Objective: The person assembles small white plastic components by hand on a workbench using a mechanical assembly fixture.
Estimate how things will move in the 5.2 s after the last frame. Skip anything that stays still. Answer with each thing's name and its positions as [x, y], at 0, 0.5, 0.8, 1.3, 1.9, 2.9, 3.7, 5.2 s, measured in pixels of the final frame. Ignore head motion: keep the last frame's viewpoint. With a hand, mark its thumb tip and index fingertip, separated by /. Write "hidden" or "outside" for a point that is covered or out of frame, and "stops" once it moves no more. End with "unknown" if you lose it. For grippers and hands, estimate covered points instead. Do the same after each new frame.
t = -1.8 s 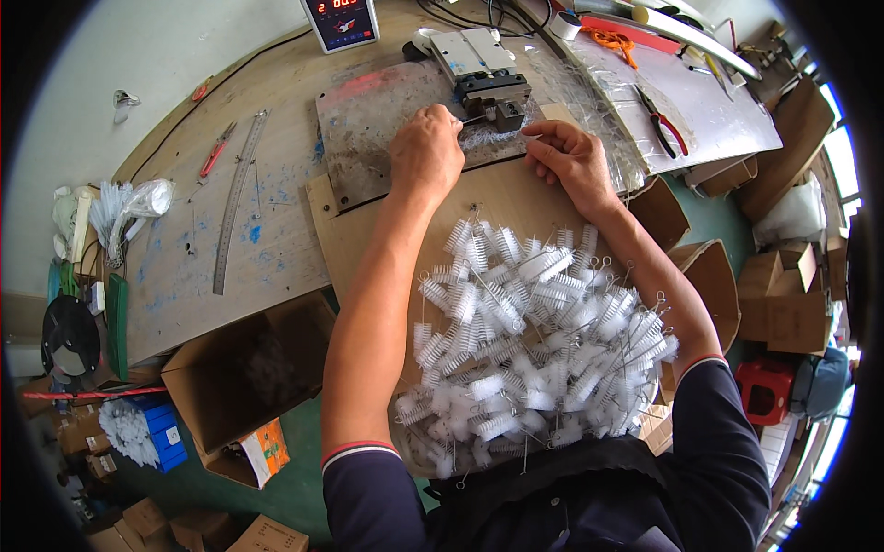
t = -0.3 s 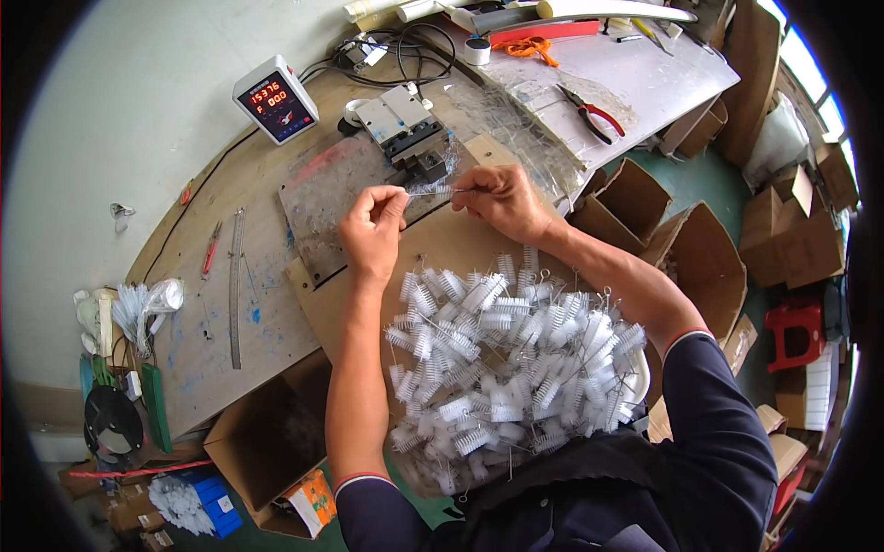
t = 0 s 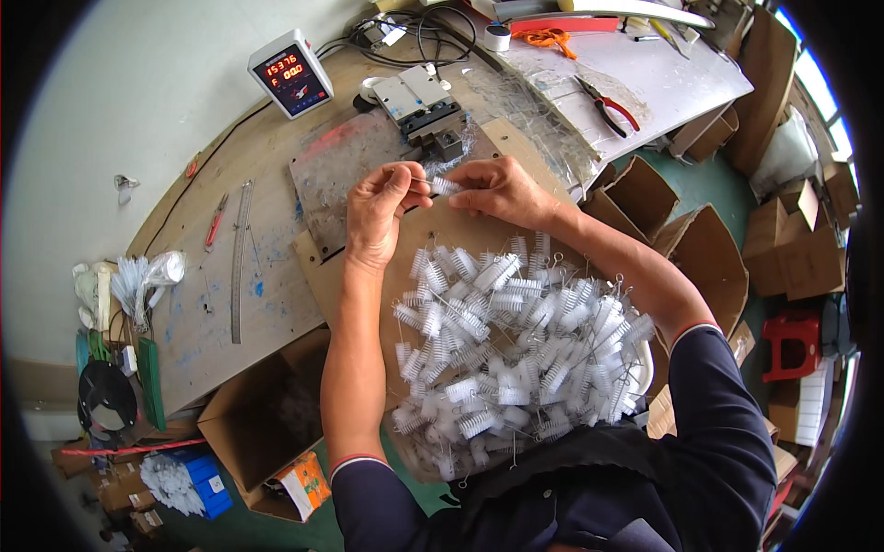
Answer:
white bristle brush: hidden [534, 241] [499, 201] [466, 186] [436, 153] [424, 151] [422, 149] hidden
white bristle brush: hidden hidden hidden hidden hidden hidden [464, 191] [435, 153]
left hand: [403, 170]/[415, 170] [369, 159]/[393, 170] [365, 159]/[389, 169] [363, 160]/[382, 170] [379, 160]/[392, 172] [404, 162]/[393, 157] [381, 159]/[377, 159] [369, 163]/[371, 156]
right hand: [455, 197]/[450, 188] [541, 256]/[558, 244] [506, 209]/[515, 206] [488, 198]/[493, 198] [447, 165]/[457, 174] [503, 222]/[527, 223] [486, 218]/[501, 212] [448, 170]/[459, 174]

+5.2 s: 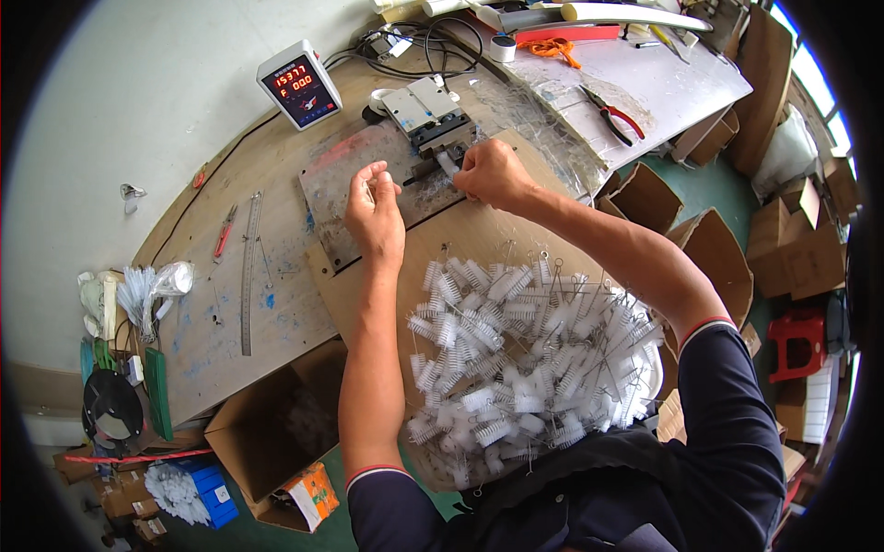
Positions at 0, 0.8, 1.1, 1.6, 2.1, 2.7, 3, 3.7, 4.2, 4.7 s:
white bristle brush: [447, 164] [437, 170] [434, 164] [434, 164] [431, 166] [399, 201] [377, 215] hidden hidden hidden
white bristle brush: hidden hidden hidden hidden [482, 217] [472, 204] [460, 207] [446, 164] [446, 164] [434, 165]
bunch of white bristle brushes: hidden hidden hidden hidden [398, 230] [395, 219] [380, 220] [393, 236] hidden hidden
left hand: [383, 174]/[384, 168] [412, 176]/[399, 177] [414, 176]/[405, 172] [411, 175]/[407, 169] [383, 164]/[388, 164] [358, 170]/[368, 171] [342, 175]/[351, 170] [368, 168]/[370, 167] [385, 171]/[381, 168] [418, 175]/[404, 167]
right hand: [460, 181]/[470, 185] [455, 174]/[470, 184] [463, 216]/[483, 217] [473, 274]/[484, 267] [470, 185]/[477, 195] [499, 206]/[503, 199] [497, 209]/[499, 204] [466, 187]/[471, 185] [463, 184]/[473, 185] [481, 205]/[487, 203]

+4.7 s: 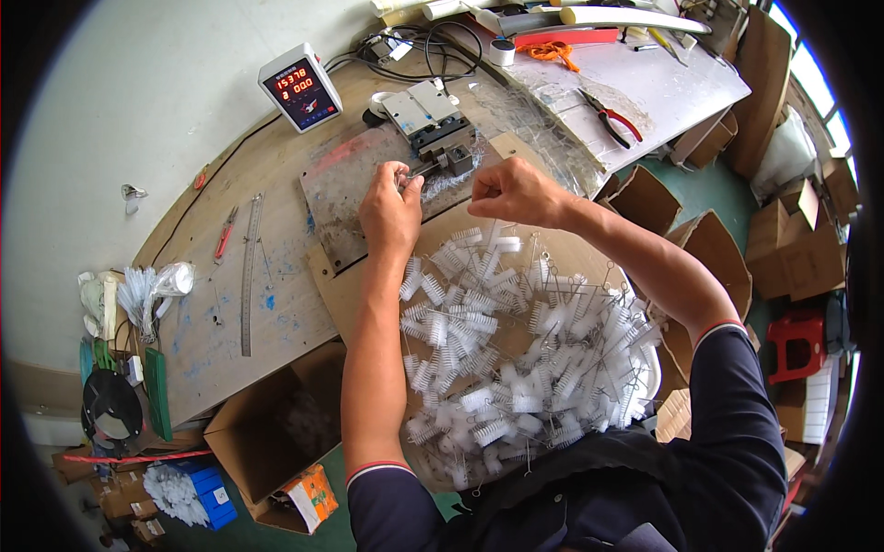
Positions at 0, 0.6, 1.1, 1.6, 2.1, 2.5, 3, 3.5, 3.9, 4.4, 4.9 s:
white bristle brush: [432, 167] [436, 162] [436, 179] [428, 177] [376, 157] [376, 156] [414, 160] [425, 173] [409, 157] [360, 158] [370, 163]
white bristle brush: hidden [466, 221] [476, 207] [458, 194] [448, 172] [445, 168] [438, 170] [437, 165] [437, 161] [424, 157] [433, 201]
white bristle brush: hidden hidden hidden hidden hidden hidden hidden [445, 209] [459, 183] [450, 135] [426, 170]
left hand: [416, 177]/[402, 169] [400, 177]/[398, 169] [384, 175]/[385, 173] [410, 192]/[405, 184] [382, 176]/[383, 173] [381, 176]/[386, 175] [400, 174]/[394, 174] [422, 183]/[404, 177] [406, 175]/[397, 175] [377, 170]/[379, 177] [392, 169]/[399, 178]
right hand: [479, 207]/[485, 205] [493, 219]/[496, 217] [494, 228]/[507, 219] [482, 211]/[489, 206] [462, 187]/[468, 188] [457, 182]/[468, 184] [455, 176]/[466, 181] [475, 211]/[474, 206] [470, 197]/[475, 190] [462, 165]/[465, 159] [441, 191]/[447, 196]

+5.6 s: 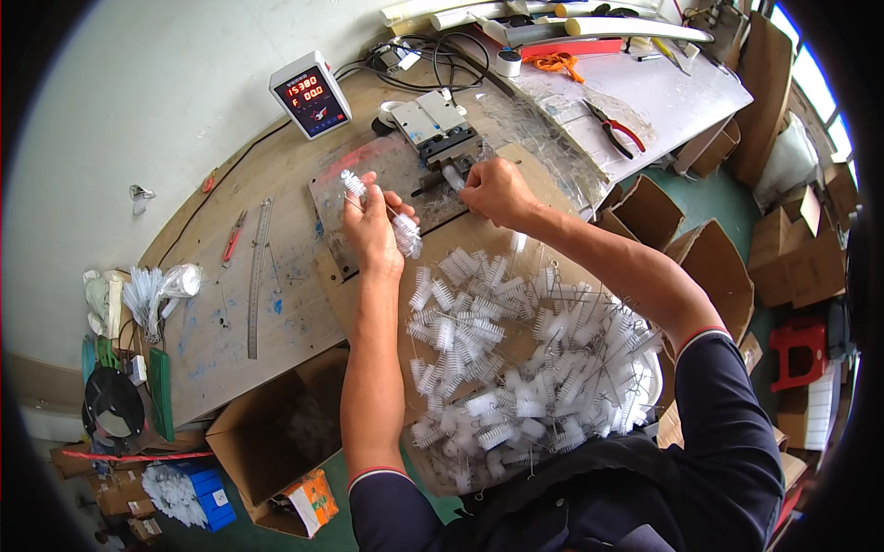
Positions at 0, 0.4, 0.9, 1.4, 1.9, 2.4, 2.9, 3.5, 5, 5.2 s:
white bristle brush: [352, 184] [364, 177] [422, 173] [409, 171] [388, 177] [355, 185] [363, 183] [416, 178] [344, 189] [343, 192]
white bristle brush: [518, 241] [518, 241] [518, 241] [479, 196] [454, 191] [454, 176] [454, 175] [446, 172] hidden hidden
bunch of white bristle brushes: [406, 236] [406, 243] [413, 244] [420, 246] [422, 244] [406, 236] [412, 239] [426, 249] [398, 234] [399, 235]
left hand: [374, 184]/[377, 176] [380, 185]/[387, 180] [426, 189]/[412, 191] [416, 186]/[405, 191] [415, 179]/[418, 185] [374, 181]/[381, 187] [385, 181]/[392, 187] [420, 187]/[406, 189] [368, 180]/[380, 185] [366, 181]/[376, 186]
right hand: [468, 194]/[474, 199] [464, 190]/[471, 198] [505, 233]/[525, 227] [498, 214]/[505, 212] [467, 201]/[473, 205] [465, 191]/[474, 191] [466, 185]/[473, 189] [466, 209]/[478, 212] [473, 226]/[492, 217] [475, 243]/[493, 232]

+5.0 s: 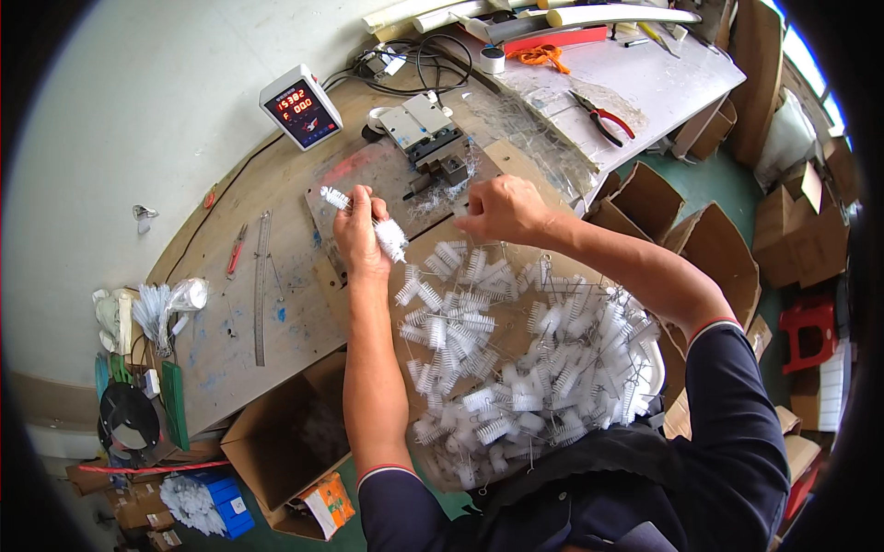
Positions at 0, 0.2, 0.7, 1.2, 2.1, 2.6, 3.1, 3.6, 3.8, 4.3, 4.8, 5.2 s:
white bristle brush: [336, 199] [334, 202] [338, 200] [346, 199] [410, 181] [352, 190] [325, 207] [326, 205] [327, 207] [338, 201] stops
white bristle brush: [460, 214] [458, 226] [448, 189] [443, 175] [437, 172] [426, 194] [390, 219] [389, 222] [392, 224] hidden hidden hidden
white bristle brush: hidden hidden hidden hidden hidden hidden hidden [449, 264] [447, 263] [448, 200] [455, 197] [444, 178]
bunch of white bristle brushes: [391, 239] [392, 239] [391, 248] [398, 248] [423, 249] [402, 240] [382, 242] [384, 239] [385, 240] [394, 240] stops
left hand: [358, 189]/[370, 193] [356, 190]/[366, 193] [362, 190]/[373, 196] [368, 189]/[380, 196] [408, 190]/[398, 190] [374, 182]/[383, 186] [350, 192]/[359, 189] [353, 189]/[362, 187] [354, 190]/[362, 189] [365, 186]/[374, 188] stops
right hand: [464, 226]/[482, 216] [466, 242]/[484, 231] [461, 201]/[468, 202] [455, 186]/[463, 192] [464, 252]/[479, 241] [474, 268]/[478, 260] [471, 270]/[479, 260] [461, 270]/[477, 259] [464, 272]/[472, 264] [465, 227]/[466, 224] [472, 206]/[470, 199] [460, 188]/[466, 183]

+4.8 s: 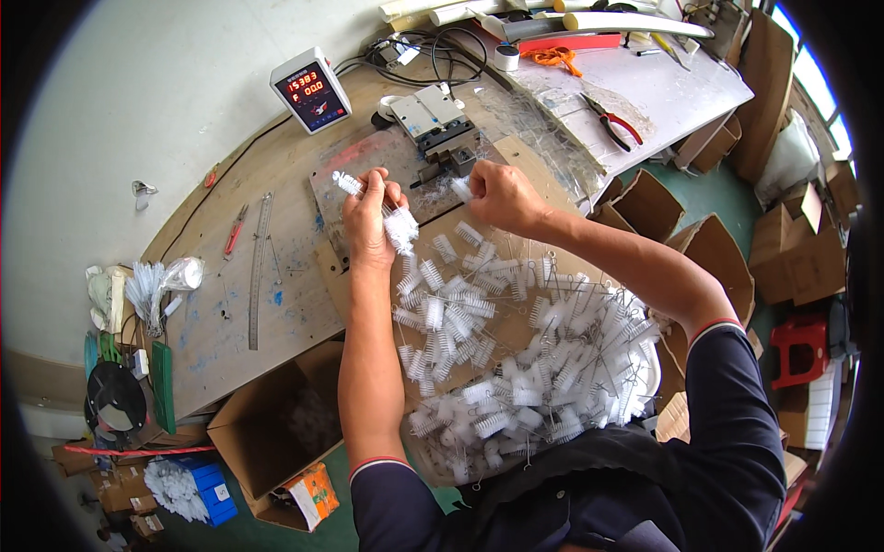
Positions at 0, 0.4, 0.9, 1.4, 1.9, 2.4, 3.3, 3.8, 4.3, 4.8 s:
white bristle brush: [348, 184] [345, 186] [365, 180] [408, 168] [384, 171] [372, 178] [366, 180] [405, 167] [377, 170] [343, 184]
white bristle brush: [463, 189] [452, 170] [448, 167] [443, 164] [439, 162] [439, 194] hidden hidden hidden hidden
white bristle brush: [470, 233] [470, 233] [470, 233] [470, 233] [459, 227] [449, 188] [449, 167] [445, 162] [440, 157] [424, 172]
white bristle brush: hidden hidden hidden hidden hidden hidden [449, 253] [449, 253] [445, 255] [480, 205]
bunch of white bristle brushes: [401, 229] [402, 227] [408, 238] [422, 233] [419, 231] [416, 237] [412, 235] [424, 233] [416, 228] [400, 224]
left hand: [376, 171]/[385, 174] [372, 173]/[381, 176] [386, 174]/[396, 178] [415, 179]/[401, 180] [402, 173]/[400, 179] [399, 171]/[404, 175] [387, 174]/[395, 178] [411, 178]/[405, 181] [398, 171]/[401, 176] [370, 170]/[378, 171]
right hand: [479, 199]/[478, 192] [468, 180]/[474, 176] [467, 178]/[474, 176] [476, 225]/[488, 217] [477, 242]/[483, 232] [463, 202]/[473, 207] [456, 176]/[469, 184] [478, 231]/[485, 224] [459, 250]/[464, 246] [500, 200]/[509, 199]

